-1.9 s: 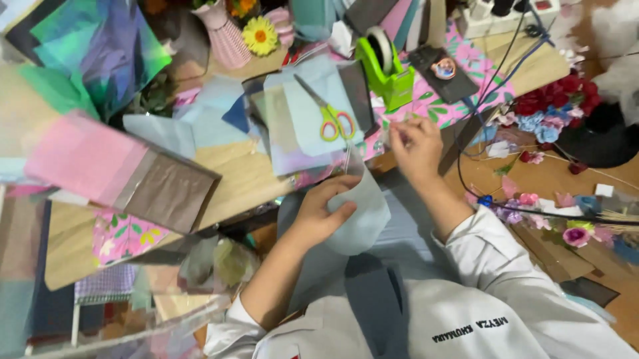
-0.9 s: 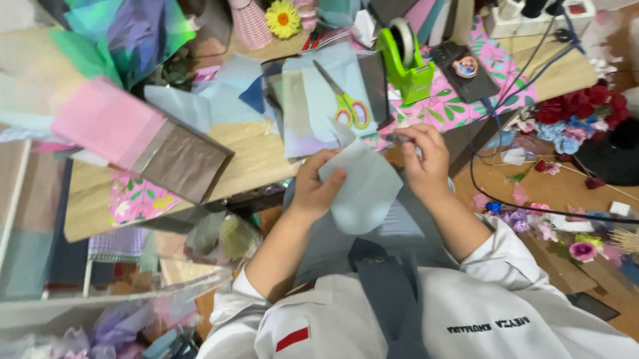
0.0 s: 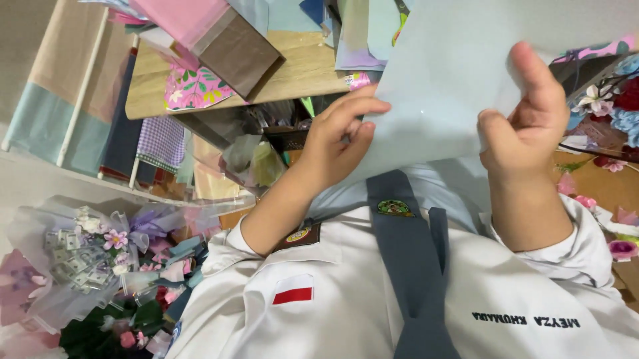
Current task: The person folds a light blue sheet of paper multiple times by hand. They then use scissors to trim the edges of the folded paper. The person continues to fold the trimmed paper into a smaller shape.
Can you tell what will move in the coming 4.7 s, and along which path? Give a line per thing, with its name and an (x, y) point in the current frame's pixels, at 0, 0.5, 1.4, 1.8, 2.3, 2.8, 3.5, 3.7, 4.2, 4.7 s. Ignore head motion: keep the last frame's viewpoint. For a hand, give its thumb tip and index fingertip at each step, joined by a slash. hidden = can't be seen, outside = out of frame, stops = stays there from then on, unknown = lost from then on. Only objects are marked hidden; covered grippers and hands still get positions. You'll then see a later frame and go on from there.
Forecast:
light blue paper sheet: (469, 70) (451, 86) (427, 100) (377, 146) (367, 128) (381, 156) (400, 170) (403, 166) (407, 147) (401, 162)
left hand: (368, 123)/(384, 112) (370, 155)/(386, 124) (352, 154)/(365, 120) (348, 146)/(353, 110) (364, 166)/(363, 120) (368, 122)/(371, 107) (383, 137)/(390, 128) (374, 137)/(376, 144) (398, 150)/(391, 147) (383, 138)/(380, 137)
right hand: (491, 112)/(525, 53) (497, 98)/(528, 56) (507, 86)/(520, 28) (471, 142)/(443, 113) (431, 115)/(430, 121) (426, 133)/(418, 133) (428, 139)/(427, 141) (431, 136)/(430, 139) (430, 138)/(428, 134) (425, 144)/(418, 126)

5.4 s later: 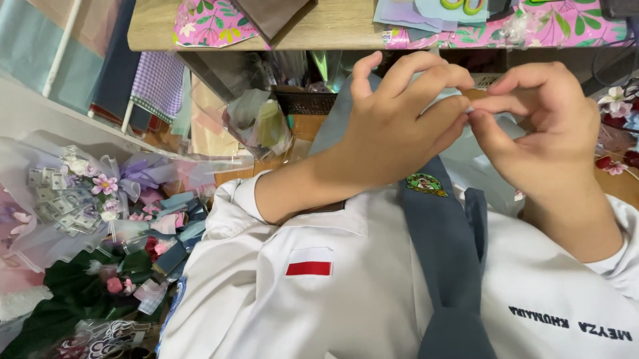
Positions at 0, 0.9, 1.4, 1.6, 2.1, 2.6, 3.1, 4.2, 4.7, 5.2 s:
light blue paper sheet: (459, 140) (431, 131) (421, 114) (420, 109) (420, 108) (437, 127) (439, 111) (455, 71) (475, 62) (468, 73)
left hand: (457, 94)/(451, 110) (439, 78)/(439, 93) (399, 47)/(395, 69) (383, 40)/(389, 50) (368, 35)/(372, 37) (430, 91)/(455, 86) (457, 119)/(461, 97) (450, 45)/(447, 55) (449, 36)/(444, 49) (456, 29)/(445, 35)
right hand: (479, 111)/(503, 89) (472, 109)/(492, 113) (482, 108)/(507, 116) (494, 105)/(518, 112) (503, 103)/(519, 114) (471, 113)/(465, 112) (458, 126)/(461, 123) (518, 38)/(522, 27) (553, 18)/(542, 21) (507, 63)/(516, 39)

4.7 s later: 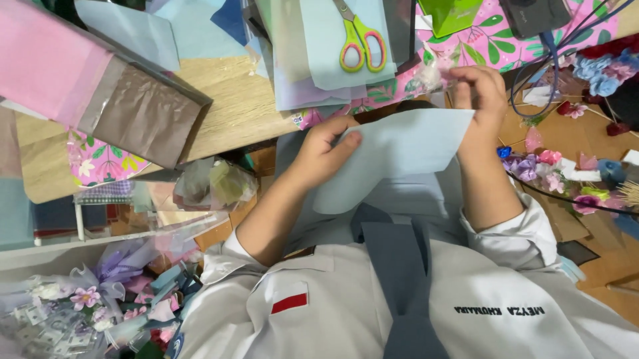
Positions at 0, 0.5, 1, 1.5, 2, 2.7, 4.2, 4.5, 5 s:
light blue paper sheet: (394, 152) (389, 177) (386, 219) (366, 255) (375, 222) (354, 216) (366, 252) (377, 240) (366, 223)
left hand: (358, 132)/(359, 141) (357, 156)/(350, 152) (340, 238)/(334, 222) (357, 258)/(356, 239) (383, 257)/(372, 260) (383, 272)/(378, 287) (323, 247)/(334, 250) (359, 293)/(362, 272) (368, 247)/(371, 264)
right hand: (463, 81)/(453, 76) (427, 151)/(430, 114) (435, 176)/(454, 137) (383, 225)/(390, 230) (406, 227)/(414, 228) (412, 244)/(418, 246) (411, 244)/(412, 237) (408, 230)/(411, 233) (404, 224)/(410, 226)

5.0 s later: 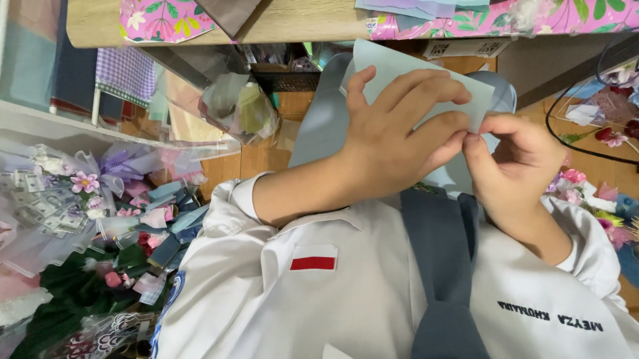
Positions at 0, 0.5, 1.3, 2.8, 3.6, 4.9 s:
light blue paper sheet: (444, 105) (427, 83) (439, 120) (399, 52) (446, 119) (435, 136)
left hand: (456, 109)/(453, 127) (450, 102)/(445, 124) (436, 128)/(436, 134) (466, 108)/(446, 125) (446, 122)/(449, 121) (427, 92)/(428, 95)
right hand: (471, 129)/(478, 130) (464, 126)/(464, 128) (465, 137)/(468, 140) (471, 124)/(471, 121) (464, 133)/(465, 139) (459, 135)/(464, 134)

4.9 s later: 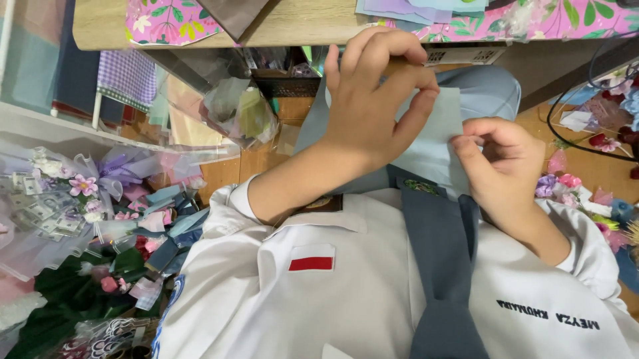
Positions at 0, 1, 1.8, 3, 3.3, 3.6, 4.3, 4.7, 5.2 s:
light blue paper sheet: (434, 135) (426, 129) (410, 141) (433, 90) (433, 94) (433, 79) (441, 128) (454, 119) (439, 113)
left hand: (427, 91)/(427, 94) (457, 133)/(470, 98) (434, 120)/(414, 114) (408, 55)/(403, 58) (405, 57)/(401, 58) (390, 28)/(386, 35) (356, 105)/(352, 96) (319, 89)/(312, 76) (313, 75)/(294, 58)
right hand: (457, 135)/(462, 134) (448, 132)/(452, 133) (451, 119)/(451, 125) (514, 29)/(516, 24) (510, 35)/outside (540, 81)/(477, 80) (555, 98)/(558, 99) (619, 89)/(625, 98) (604, 95)/(615, 86)

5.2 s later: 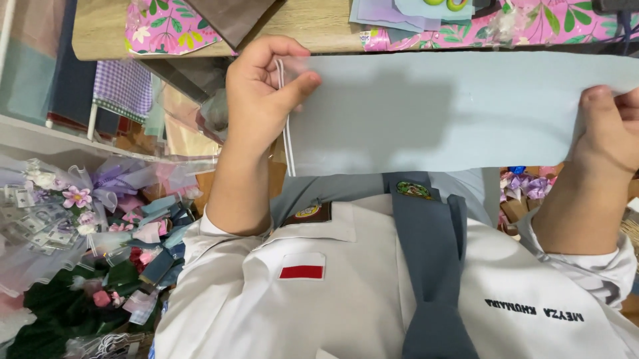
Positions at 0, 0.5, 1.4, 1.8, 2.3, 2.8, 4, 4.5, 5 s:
light blue paper sheet: (439, 112) (457, 68) (405, 81) (408, 80) (396, 90) (407, 106) (373, 86) (377, 82) (394, 86)
left hand: (320, 73)/(303, 57) (274, 56)/(313, 54) (408, 112)/(416, 93) (415, 125)/(425, 103) (420, 131)/(432, 114) (420, 140)/(431, 126) (411, 133)/(427, 123) (399, 127)/(411, 105) (412, 134)/(410, 98)
right hand: (595, 93)/(605, 84) (613, 77)/(610, 58) (491, 102)/(582, 56) (455, 107)/(451, 116) (451, 113)/(448, 118) (457, 129)/(454, 133) (444, 126)/(456, 126) (466, 132)/(472, 118) (446, 134)/(438, 104)

